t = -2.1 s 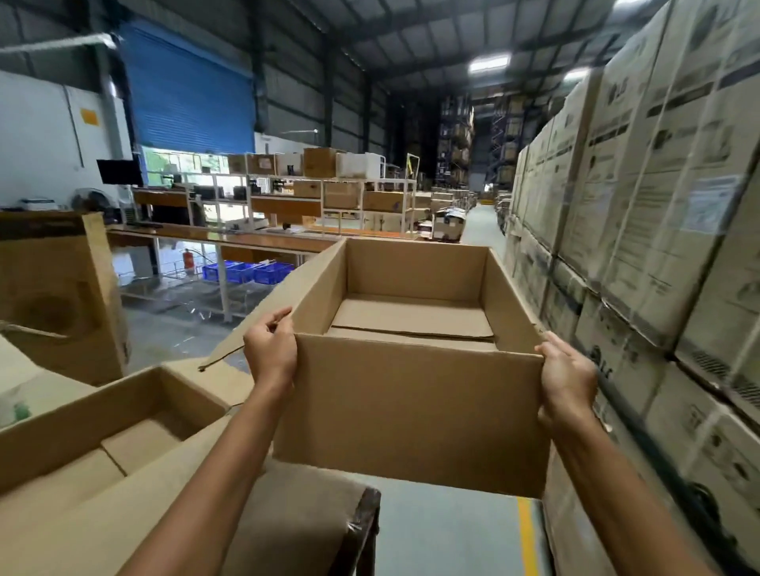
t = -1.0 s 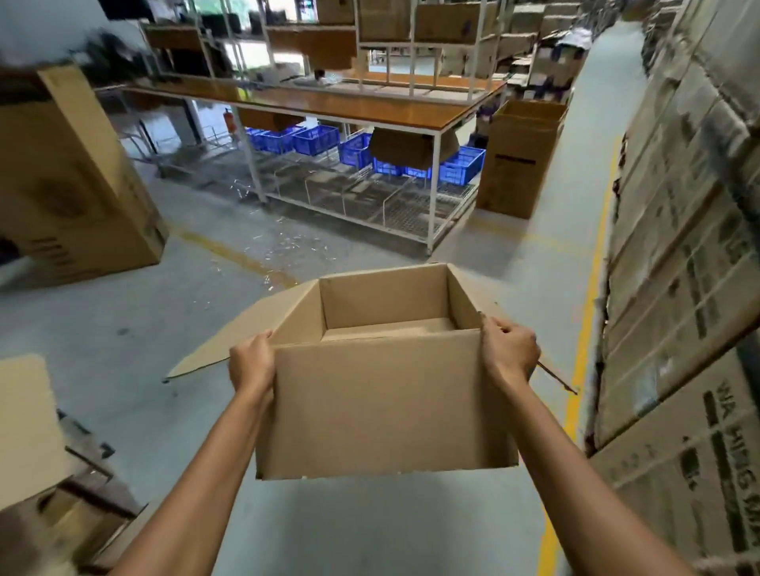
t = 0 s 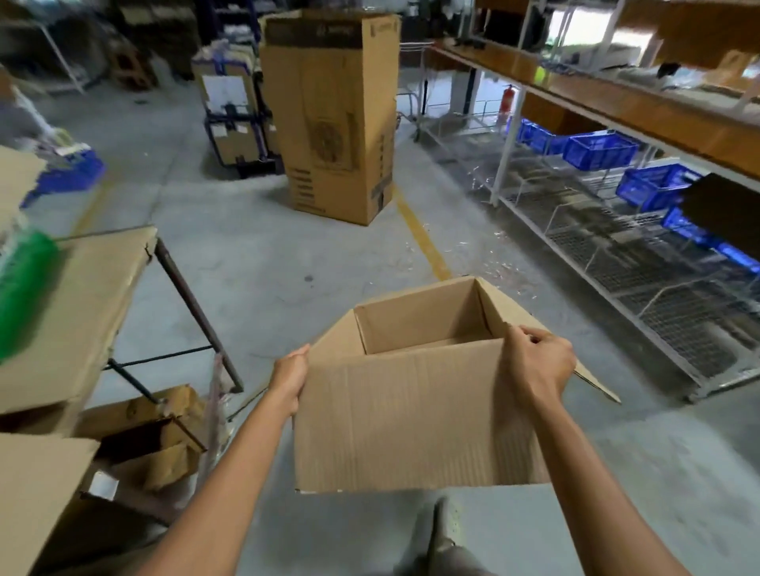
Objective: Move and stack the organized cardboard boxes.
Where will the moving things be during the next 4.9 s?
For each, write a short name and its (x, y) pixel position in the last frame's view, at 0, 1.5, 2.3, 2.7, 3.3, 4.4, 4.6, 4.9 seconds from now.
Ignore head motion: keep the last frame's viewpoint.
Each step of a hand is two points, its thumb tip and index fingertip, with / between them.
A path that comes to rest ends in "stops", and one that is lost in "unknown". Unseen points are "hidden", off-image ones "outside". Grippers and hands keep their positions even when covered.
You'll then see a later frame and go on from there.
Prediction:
open brown cardboard box with wide flaps: (416, 374) (225, 142) (80, 69) outside outside outside outside outside
left hand: (309, 358)/(313, 352) (160, 142)/(160, 141) (14, 67)/(2, 63) outside outside outside outside outside
right hand: (516, 335)/(517, 341) (267, 112)/(265, 116) (115, 52)/(110, 51) (2, 22)/outside outside outside outside outside

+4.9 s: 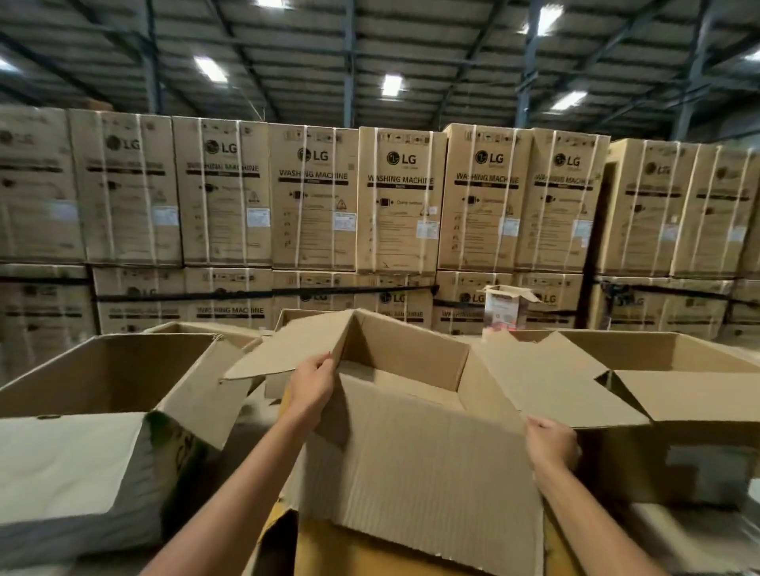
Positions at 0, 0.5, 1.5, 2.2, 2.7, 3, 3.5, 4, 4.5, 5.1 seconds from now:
open brown cardboard box with wide flaps: (410, 410) (460, 441) (420, 415) (404, 435) (422, 427) (422, 427) (422, 427) (422, 427) (422, 427) hidden
left hand: (327, 358)/(337, 352) (327, 447)/(343, 451) (399, 455)/(389, 408) (392, 508)/(382, 452) (401, 442)/(390, 410) (426, 379)/(418, 342) (450, 409)/(423, 357) outside unknown
right hand: (526, 421)/(525, 419) (526, 445)/(524, 458) (442, 453)/(439, 410) (449, 505)/(436, 453) (426, 444)/(432, 402) (440, 386)/(450, 336) (494, 425)/(512, 359) outside outside outside

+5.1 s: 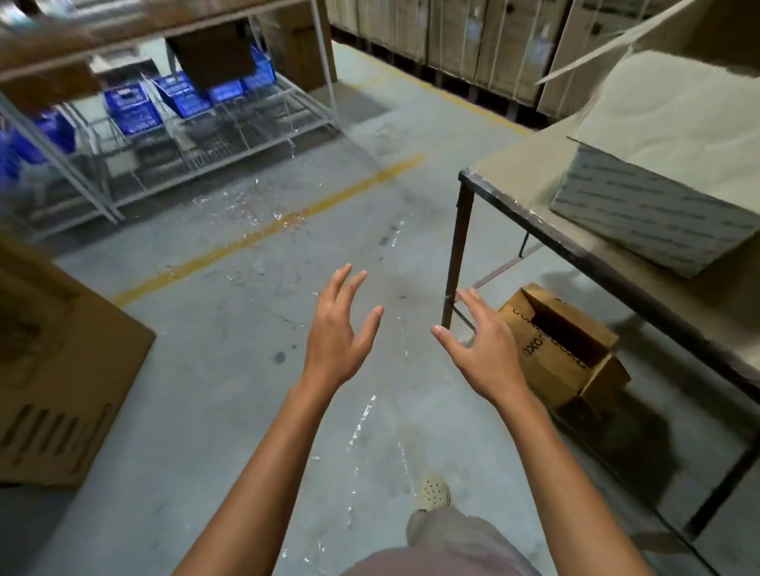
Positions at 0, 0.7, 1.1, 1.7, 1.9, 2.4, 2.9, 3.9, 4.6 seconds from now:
left hand: (378, 304)/(365, 274) (356, 129)/(350, 118) (380, 61)/(379, 54) (477, 9)/(480, 2) (509, 6)/outside outside outside outside outside
right hand: (435, 323)/(457, 285) (395, 131)/(410, 118) (412, 75)/(425, 67) (503, 26)/(518, 20) (529, 18)/(545, 17) outside outside outside outside

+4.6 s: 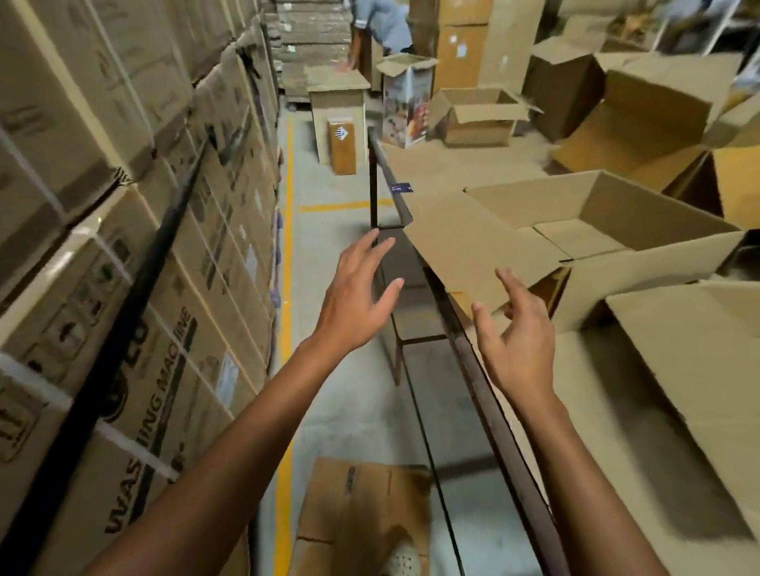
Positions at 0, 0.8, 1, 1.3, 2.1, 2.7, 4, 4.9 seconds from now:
open brown cardboard box with stapled bottom seam: (582, 243) (582, 243) (582, 243) (532, 243) (517, 227) (585, 146) hidden hidden
left hand: (399, 280)/(391, 242) (486, 174)/(492, 152) (486, 173)/(486, 155) (471, 198)/(466, 203) (456, 179)/(463, 172) (494, 100)/(500, 79) unknown
right hand: (479, 303)/(498, 269) (559, 222)/(598, 211) (562, 239)/(614, 239) (563, 269)/(560, 285) (550, 258)/(544, 273) (636, 165)/(643, 173) unknown

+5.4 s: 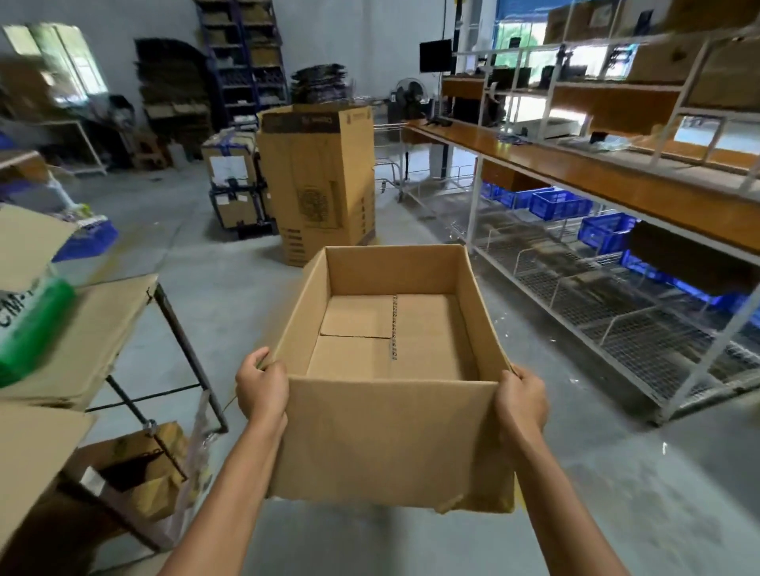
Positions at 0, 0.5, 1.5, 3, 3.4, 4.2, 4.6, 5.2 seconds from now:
open brown cardboard box with stapled bottom seam: (392, 368) (332, 324) (285, 248) (79, 186) (8, 159) outside outside outside
left hand: (277, 365)/(269, 348) (249, 319)/(240, 313) (244, 237)/(235, 233) (45, 180)/(32, 176) outside outside outside outside
right hand: (505, 378)/(497, 375) (396, 284)/(395, 289) (327, 206)/(325, 211) (115, 150)/(113, 155) (56, 135)/(49, 136) outside outside outside

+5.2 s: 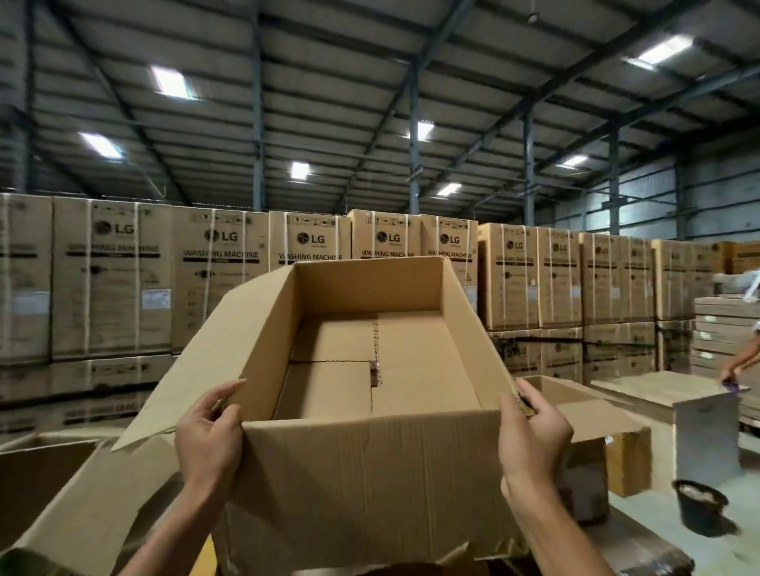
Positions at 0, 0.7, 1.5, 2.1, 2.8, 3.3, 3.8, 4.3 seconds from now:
open brown cardboard box with stapled bottom seam: (370, 404) (330, 442) (351, 480) (353, 509) (327, 562) (330, 532) (351, 505) (351, 505)
left hand: (234, 407)/(244, 378) (250, 438)/(260, 431) (244, 505)/(256, 505) (306, 495)/(303, 493) outside/(311, 552) (310, 556)/(302, 521) (339, 422)/(328, 385) (360, 442)/(332, 400)
right hand: (499, 390)/(520, 374) (411, 425)/(411, 425) (417, 458)/(423, 455) (390, 468)/(403, 465) outside/(362, 557) (345, 509)/(353, 483) (354, 426)/(356, 380) (443, 434)/(442, 379)

